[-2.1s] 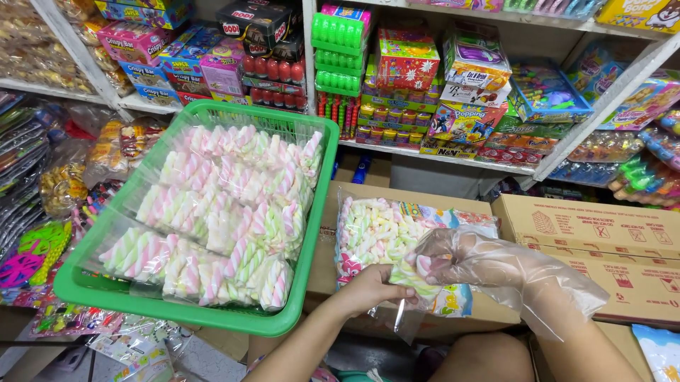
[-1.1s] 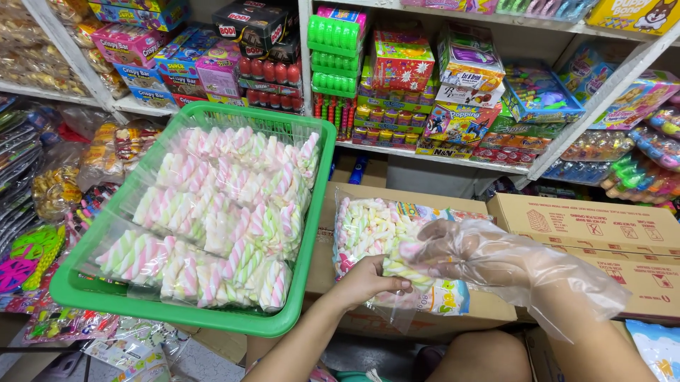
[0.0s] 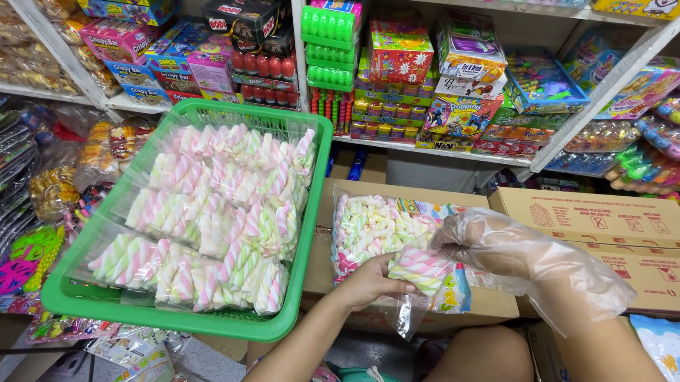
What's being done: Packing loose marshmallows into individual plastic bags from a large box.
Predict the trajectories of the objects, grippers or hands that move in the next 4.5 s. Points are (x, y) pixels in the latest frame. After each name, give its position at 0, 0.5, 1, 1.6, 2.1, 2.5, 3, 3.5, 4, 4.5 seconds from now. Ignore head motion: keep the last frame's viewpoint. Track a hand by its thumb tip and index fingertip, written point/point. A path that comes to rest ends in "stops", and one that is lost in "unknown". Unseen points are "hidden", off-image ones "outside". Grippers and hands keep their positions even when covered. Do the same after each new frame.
small clear bag of twisted marshmallows: (419, 271) (408, 275) (343, 306) (352, 300) (362, 291) (370, 281) (381, 282) (386, 285) (383, 285) (389, 284)
pink twisted marshmallow: (422, 259) (412, 266) (344, 299) (354, 293) (365, 284) (373, 273) (383, 274) (389, 276) (386, 277) (392, 277)
pale white twisted marshmallow: hidden hidden hidden hidden hidden (432, 226) (402, 233) (395, 246) (410, 241) (411, 238)
left hand: (414, 289)/(418, 265) (400, 299)/(403, 265) (348, 325)/(345, 298) (356, 319)/(351, 282) (361, 313)/(356, 277) (371, 303)/(368, 271) (385, 305)/(381, 276) (392, 308)/(385, 276) (388, 308)/(380, 274) (394, 305)/(390, 275)
right hand: (446, 250)/(440, 251) (456, 243)/(437, 234) (401, 215)/(412, 209) (420, 226)/(422, 221) (407, 226)/(422, 217) (425, 231)/(438, 221) (398, 246)/(391, 233) (403, 257)/(402, 246) (413, 257)/(414, 242) (408, 255)/(417, 236)

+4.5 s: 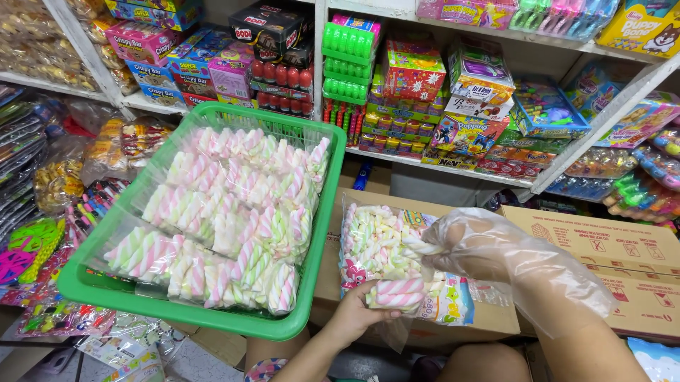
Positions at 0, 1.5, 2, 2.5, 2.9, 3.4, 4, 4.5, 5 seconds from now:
small clear bag of twisted marshmallows: (396, 294) (394, 286) (394, 286) (390, 279) (399, 283) (396, 287) (404, 292) stops
pale white twisted marshmallow: (424, 247) (407, 259) (403, 268) (394, 260) hidden hidden hidden hidden hidden
left hand: (400, 315)/(397, 285) (400, 307)/(395, 278) (400, 304)/(394, 279) (396, 297)/(390, 274) (401, 307)/(400, 280) (398, 307)/(396, 280) (404, 314)/(402, 284) stops
right hand: (421, 263)/(429, 246) (422, 250)/(421, 240) (420, 263)/(421, 254) (412, 257)/(407, 258) (417, 251)/(412, 250) (419, 264)/(420, 262) (429, 275)/(424, 266) (431, 289)/(429, 269) (423, 287)/(423, 279)

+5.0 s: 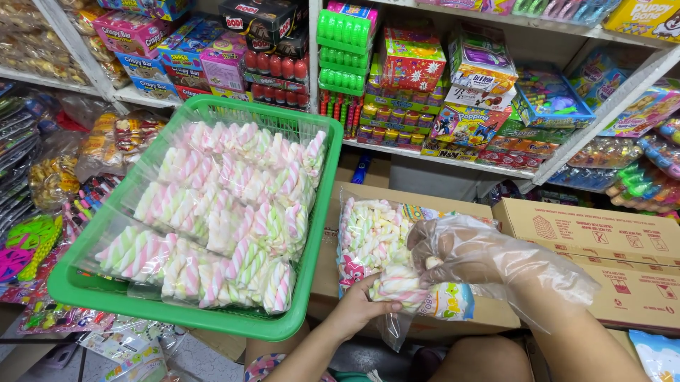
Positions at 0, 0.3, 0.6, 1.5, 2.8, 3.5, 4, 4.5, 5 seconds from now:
small clear bag of twisted marshmallows: (401, 288) (399, 288) (397, 285) (394, 280) (409, 278) (415, 288) (410, 310) (352, 320) (353, 311)
left hand: (401, 308)/(400, 279) (403, 306)/(402, 280) (401, 298)/(398, 276) (371, 305)/(387, 270) (400, 301)/(405, 278) (406, 315)/(407, 285) (401, 342)/(400, 292) (355, 348)/(355, 313) (357, 337)/(356, 305)
right hand: (423, 285)/(423, 276) (415, 285)/(408, 270) (396, 274)/(403, 259) (430, 260)/(423, 256) (458, 250)/(434, 242) (448, 258)/(443, 260) (424, 284)/(432, 284) (391, 232)/(373, 226) (440, 252)/(441, 242)

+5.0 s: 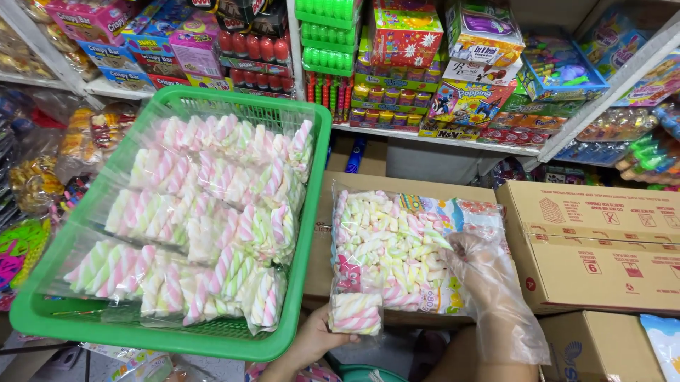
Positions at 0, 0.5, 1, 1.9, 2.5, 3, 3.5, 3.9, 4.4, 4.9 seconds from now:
small clear bag of twisted marshmallows: (355, 313) (358, 314) (373, 314) (377, 303) (394, 295) (401, 291) (400, 287) (403, 289) (376, 270) (387, 269)
green twisted marshmallow: hidden hidden hidden (418, 254) (416, 248) (423, 267) (407, 264) (406, 276) (378, 257) (389, 256)
left hand: (360, 340)/(357, 306) (362, 343)/(361, 304) (376, 343)/(377, 306) (376, 333)/(376, 297) (396, 325)/(395, 288) (399, 321)/(398, 285) (399, 321)/(398, 285) (402, 323)/(400, 285) (379, 309)/(374, 278) (388, 305)/(383, 271)
right hand: (445, 250)/(446, 237) (417, 241)/(423, 231) (411, 238)/(418, 234) (423, 265)/(420, 252) (429, 254)/(422, 242) (432, 279)/(423, 253) (424, 257)/(418, 242) (420, 272)/(426, 265) (450, 222)/(438, 217) (444, 236)/(443, 218)

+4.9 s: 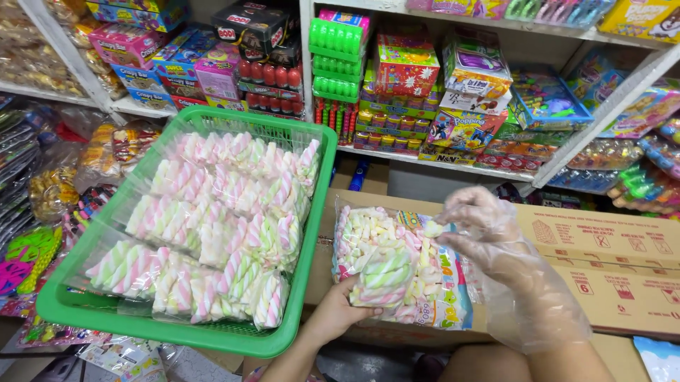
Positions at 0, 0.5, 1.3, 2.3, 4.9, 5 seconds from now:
small clear bag of twisted marshmallows: (384, 279) (400, 286) (400, 277) (484, 224) hidden hidden
green twisted marshmallow: (386, 266) (405, 276) (402, 267) hidden hidden hidden
small white marshmallow piece: (431, 228) (422, 254) hidden hidden hidden hidden
left hand: (383, 314)/(379, 282) (400, 318)/(398, 282) (400, 313)/(400, 275) (390, 229)/(390, 216) (311, 262)/(303, 265) (323, 266)/(312, 268)
right hand: (435, 243)/(434, 227) (427, 260)/(429, 240) (429, 256)/(422, 251) (500, 219)/(498, 219) unknown

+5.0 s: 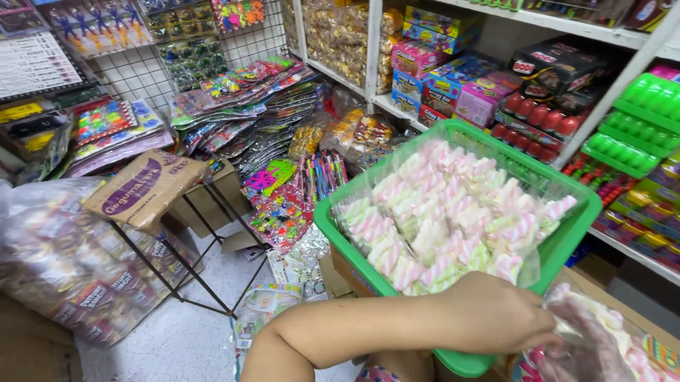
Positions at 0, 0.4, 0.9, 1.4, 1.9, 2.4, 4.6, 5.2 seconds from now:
small clear bag of twisted marshmallows: hidden (491, 304) (433, 207) (404, 264) (408, 267) (409, 253) stops
small clear bag of twisted marshmallows: (362, 221) (362, 221) (362, 221) (362, 221) (377, 236) (380, 239) hidden hidden
left hand: (555, 337)/(527, 329) (389, 243)/(345, 251) (412, 269)/(401, 259) (390, 262)/(388, 256) (367, 219)/(362, 213) (373, 217)/(367, 218) (425, 231)/(440, 193) (419, 204)/(417, 208)
right hand: (576, 363)/(569, 356) (538, 300)/(531, 294) (475, 189)/(468, 194) (408, 247)/(407, 250) (417, 256)/(416, 243) (437, 261)/(431, 231) unknown

